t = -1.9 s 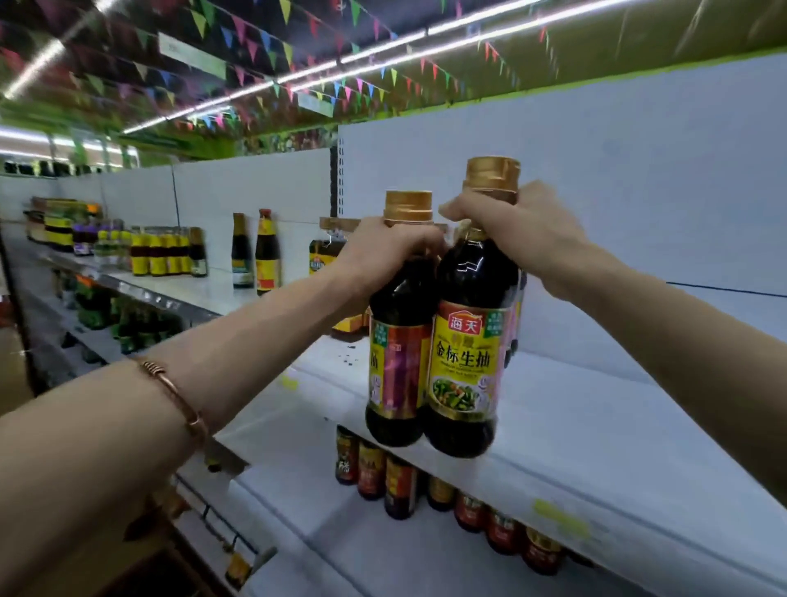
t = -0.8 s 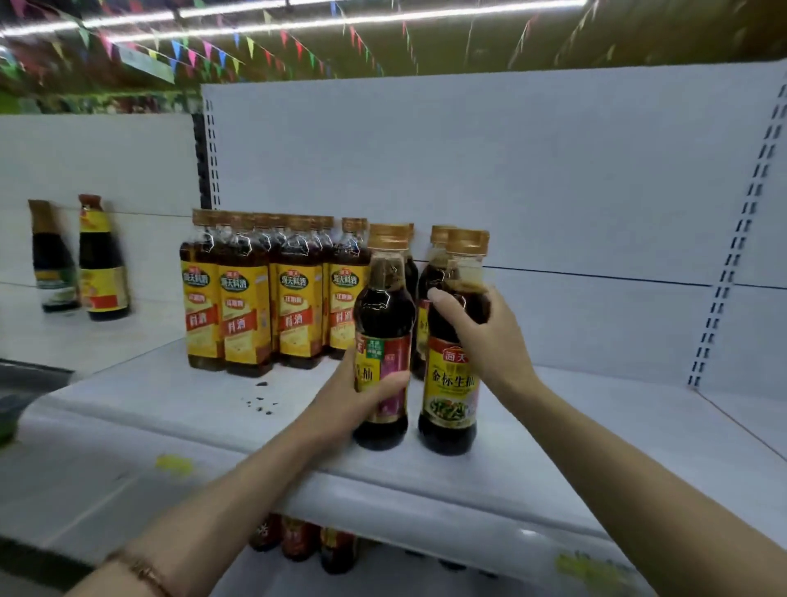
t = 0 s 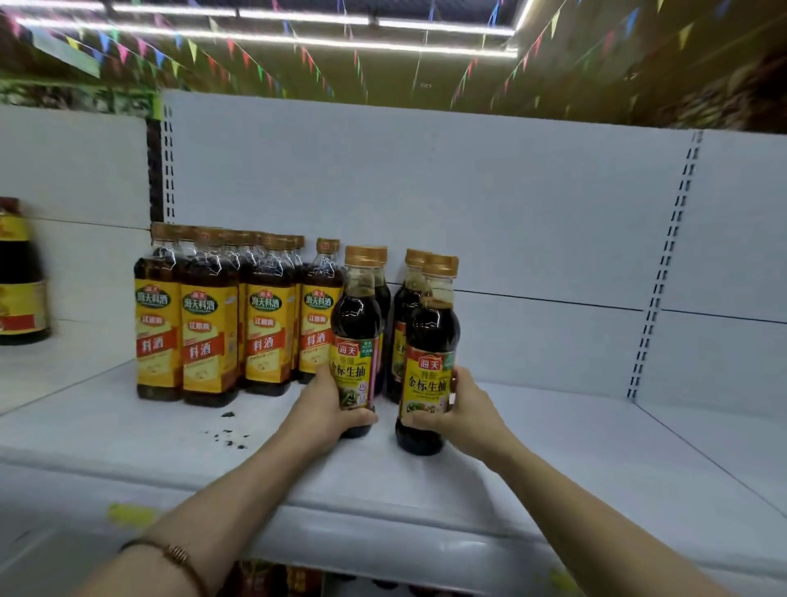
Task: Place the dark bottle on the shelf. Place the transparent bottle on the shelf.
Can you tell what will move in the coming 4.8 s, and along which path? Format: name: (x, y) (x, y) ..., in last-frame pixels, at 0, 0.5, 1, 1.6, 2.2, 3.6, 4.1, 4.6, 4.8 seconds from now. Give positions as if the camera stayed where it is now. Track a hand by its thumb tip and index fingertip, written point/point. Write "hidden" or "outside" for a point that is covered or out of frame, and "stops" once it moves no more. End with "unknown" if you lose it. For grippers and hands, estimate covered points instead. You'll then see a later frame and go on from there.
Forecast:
dark soy sauce bottle with gold cap: (357, 345) (360, 343) (364, 338) (364, 337) (368, 325) stops
dark soy sauce bottle with gold cap: (429, 358) (415, 346) (416, 343) stops
left hand: (380, 415)/(347, 367) (377, 400)/(356, 370) (376, 391)/(353, 356) (370, 399)/(342, 375) (269, 468)/(264, 478) unknown
right hand: (402, 420)/(429, 378) (395, 409)/(420, 374) (394, 405)/(419, 371) (396, 401)/(429, 381) (265, 446)/(274, 430) unknown

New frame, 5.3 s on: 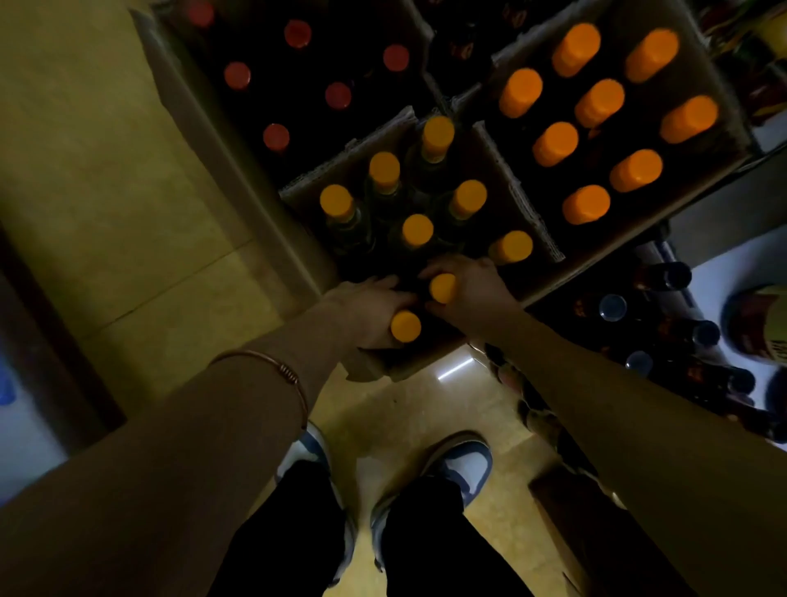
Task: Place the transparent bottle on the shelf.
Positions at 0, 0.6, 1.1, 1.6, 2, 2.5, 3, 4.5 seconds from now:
clear white vinegar bottle with orange cap: (403, 330) (409, 335) (415, 360) hidden hidden hidden hidden hidden
clear white vinegar bottle with orange cap: (441, 293) (447, 286) (550, 289) hidden hidden hidden hidden hidden
left hand: (409, 334)/(429, 294) (415, 342)/(425, 314) (472, 357)/(453, 344) unknown
right hand: (426, 302)/(421, 272) (417, 289)/(422, 274) (524, 253)/(518, 256) unknown

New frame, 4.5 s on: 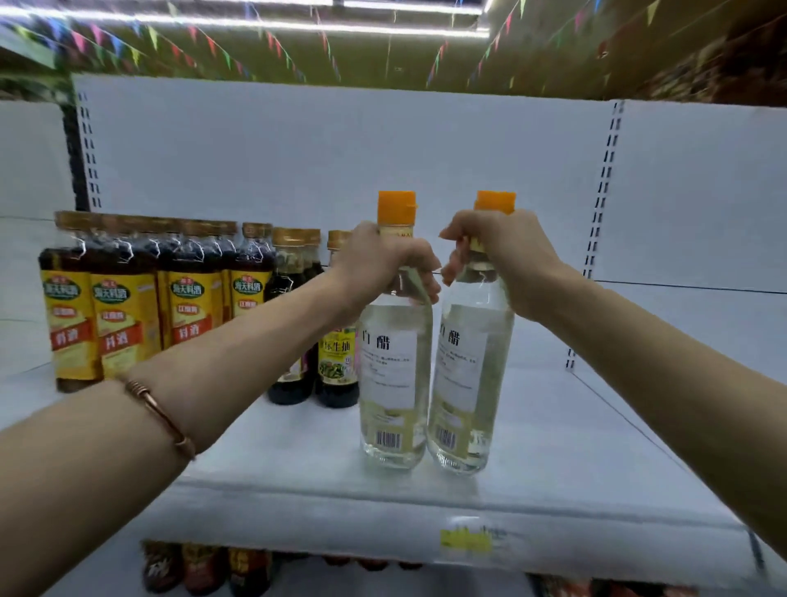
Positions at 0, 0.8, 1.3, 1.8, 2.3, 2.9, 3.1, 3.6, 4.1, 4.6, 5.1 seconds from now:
clear white vinegar bottle with orange cap: (395, 342) (417, 338) (406, 336) (418, 335) (417, 326) (402, 305) (397, 303) stops
clear white vinegar bottle with orange cap: (475, 342) (474, 344) (492, 343) (482, 341) (470, 334) (443, 313) (436, 310) (436, 308) (435, 305) (432, 304) (443, 303)
left hand: (430, 267)/(433, 278) (446, 269)/(427, 269) (412, 271)/(414, 264) (426, 385)/(417, 348) (441, 369)/(396, 322) (421, 345)/(381, 316) (419, 344)/(374, 313) (410, 338)/(366, 308) (410, 340)/(368, 309) (410, 341)/(368, 306) (426, 356)/(419, 342)
right hand: (441, 237)/(457, 248) (458, 257)/(458, 273) (473, 284)/(489, 272) (445, 386)/(468, 362) (454, 398)/(473, 359) (426, 358)/(450, 337) (421, 353)/(445, 334) (418, 353)/(444, 331) (420, 351)/(445, 331) (422, 351)/(446, 333) (455, 321)/(456, 324)

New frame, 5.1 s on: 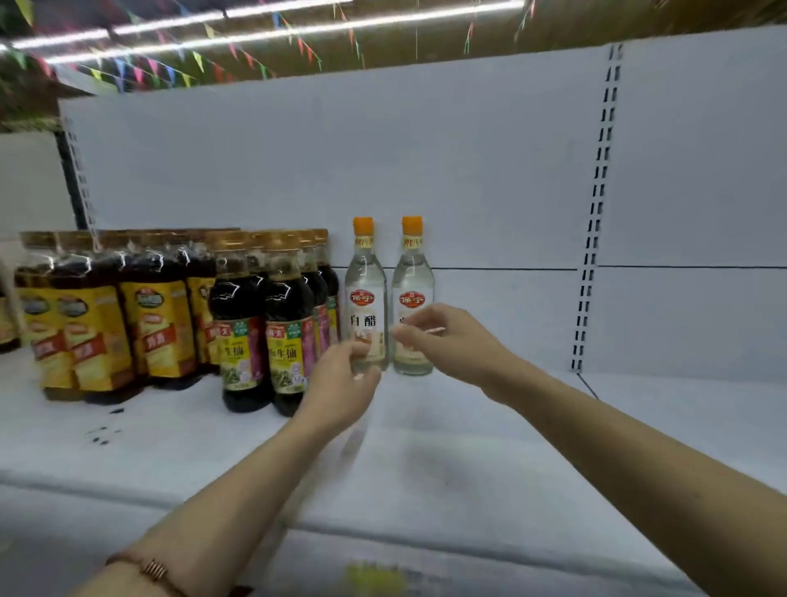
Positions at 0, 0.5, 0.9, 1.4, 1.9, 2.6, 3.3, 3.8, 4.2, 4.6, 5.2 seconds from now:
left hand: (375, 363)/(372, 347) outside unknown

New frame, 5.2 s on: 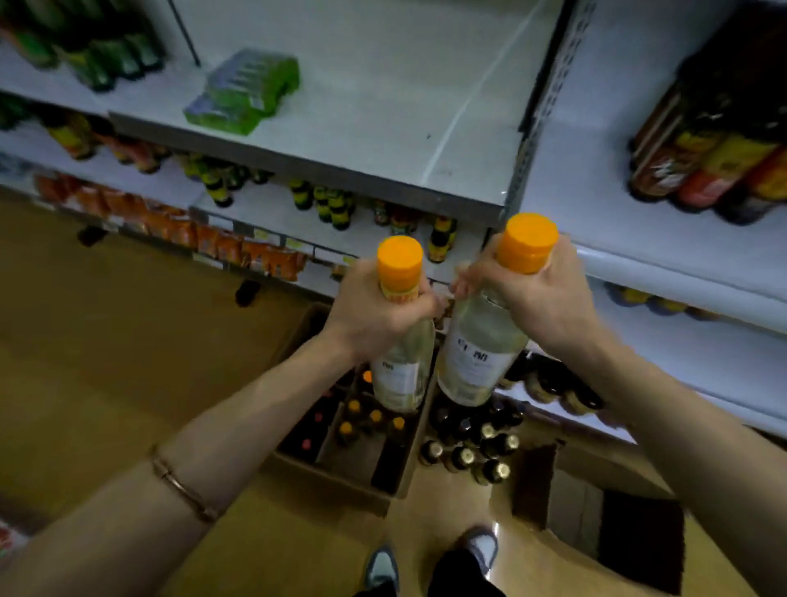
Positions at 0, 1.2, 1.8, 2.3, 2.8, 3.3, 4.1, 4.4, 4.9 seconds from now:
clear white vinegar bottle with orange cap: (401, 335) hidden hidden hidden hidden hidden outside outside outside
clear white vinegar bottle with orange cap: (489, 322) hidden hidden hidden hidden hidden outside outside outside

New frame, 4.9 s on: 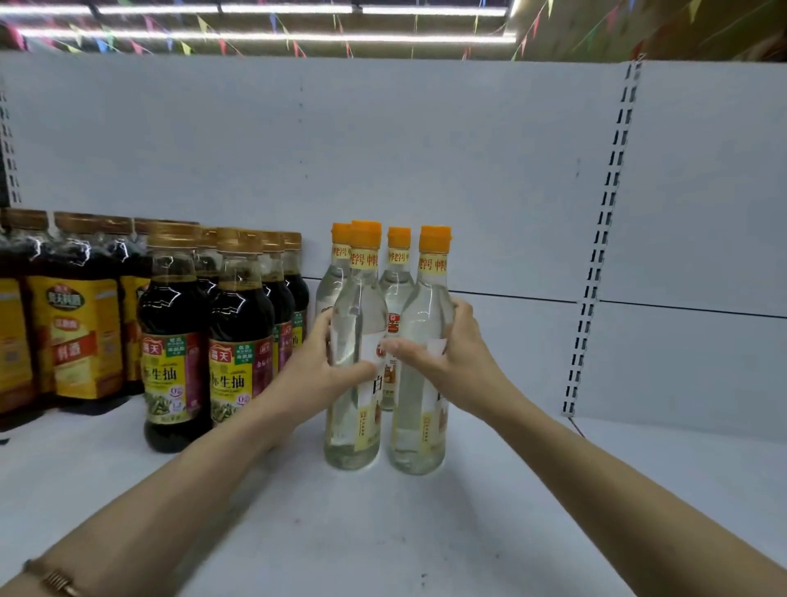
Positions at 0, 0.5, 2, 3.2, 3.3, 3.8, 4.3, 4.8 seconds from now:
clear white vinegar bottle with orange cap: (357, 353) (353, 350) (338, 330) (337, 322) (337, 322) (337, 322) hidden hidden
clear white vinegar bottle with orange cap: (423, 357) (428, 356) (397, 338) (396, 325) (396, 325) (396, 325) hidden hidden
left hand: (381, 360)/(361, 309) (358, 370)/(355, 325) (362, 350)/(301, 283) (334, 467)/(341, 451) (297, 548)/(309, 544) unknown
right hand: (376, 346)/(420, 301) (408, 403)/(427, 318) (373, 395)/(408, 357) (364, 435)/(386, 389) (299, 534)/(329, 444) unknown

